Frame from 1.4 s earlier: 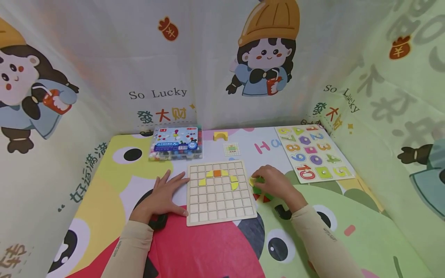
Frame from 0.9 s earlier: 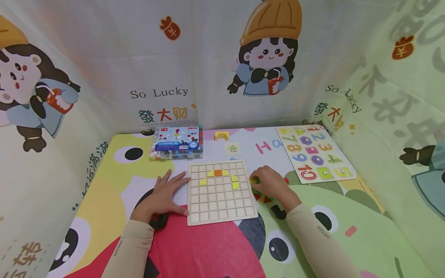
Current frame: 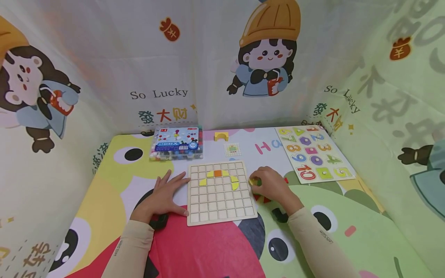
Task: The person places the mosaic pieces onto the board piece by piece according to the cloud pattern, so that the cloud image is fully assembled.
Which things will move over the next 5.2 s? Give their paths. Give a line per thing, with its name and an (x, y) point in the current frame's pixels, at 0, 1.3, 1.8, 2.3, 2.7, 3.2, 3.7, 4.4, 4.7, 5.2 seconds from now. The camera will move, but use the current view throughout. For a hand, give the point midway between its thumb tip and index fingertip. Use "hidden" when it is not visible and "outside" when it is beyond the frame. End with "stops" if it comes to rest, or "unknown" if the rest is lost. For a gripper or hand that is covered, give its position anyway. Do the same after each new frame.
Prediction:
yellow quarter-circle mosaic piece: (252, 181) (212, 187) (205, 187) stops
right hand: (252, 185) (211, 192) (202, 193) (201, 193) (201, 192) (201, 192) (206, 193) (246, 186) (256, 184) (259, 192)

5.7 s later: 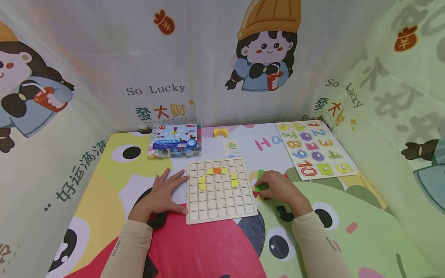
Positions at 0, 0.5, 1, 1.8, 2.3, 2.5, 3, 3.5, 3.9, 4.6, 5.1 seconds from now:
green square mosaic piece: (259, 188) (258, 186) (255, 184) (221, 178) (211, 180) stops
right hand: (258, 192) (258, 189) (254, 188) (219, 181) (209, 184) (208, 183) (207, 184) (207, 185) (210, 188) (228, 189) (252, 190)

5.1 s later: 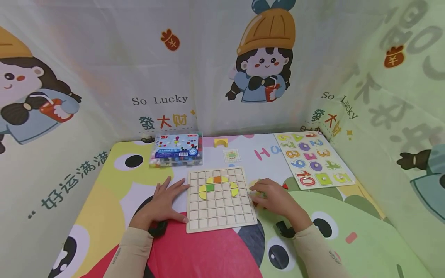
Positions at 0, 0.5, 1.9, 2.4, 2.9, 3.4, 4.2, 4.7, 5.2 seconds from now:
green square mosaic piece: (267, 192) (268, 192) (267, 193) (268, 193) (258, 189) (236, 185) (219, 186) stops
right hand: (251, 197) (263, 196) (270, 196) (269, 195) (255, 194) (236, 187) (218, 188) stops

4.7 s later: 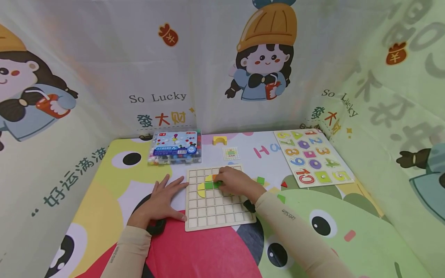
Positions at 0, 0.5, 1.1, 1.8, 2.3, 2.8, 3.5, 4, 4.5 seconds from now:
right hand: (216, 187) (216, 188) (220, 187) (244, 190) (256, 189) (261, 188) stops

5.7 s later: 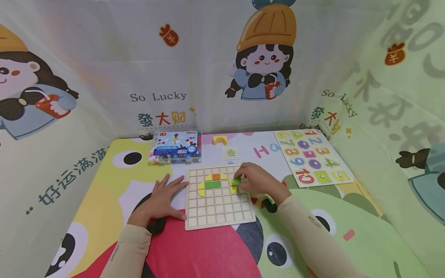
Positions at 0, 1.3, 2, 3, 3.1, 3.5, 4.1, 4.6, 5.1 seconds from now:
green square mosaic piece: (236, 182) (224, 183) stops
right hand: (236, 184) (223, 187) (223, 187) (262, 195) (265, 196) (270, 202) stops

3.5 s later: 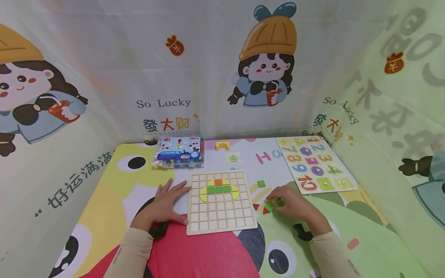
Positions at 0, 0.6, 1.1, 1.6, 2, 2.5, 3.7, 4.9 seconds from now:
green square mosaic piece: (269, 205) (269, 204) (271, 202) (271, 201) (267, 200) (246, 193) (212, 195) (211, 196)
right hand: (272, 207) (269, 207) (271, 206) (271, 204) (267, 203) (245, 196) (209, 201) (215, 202)

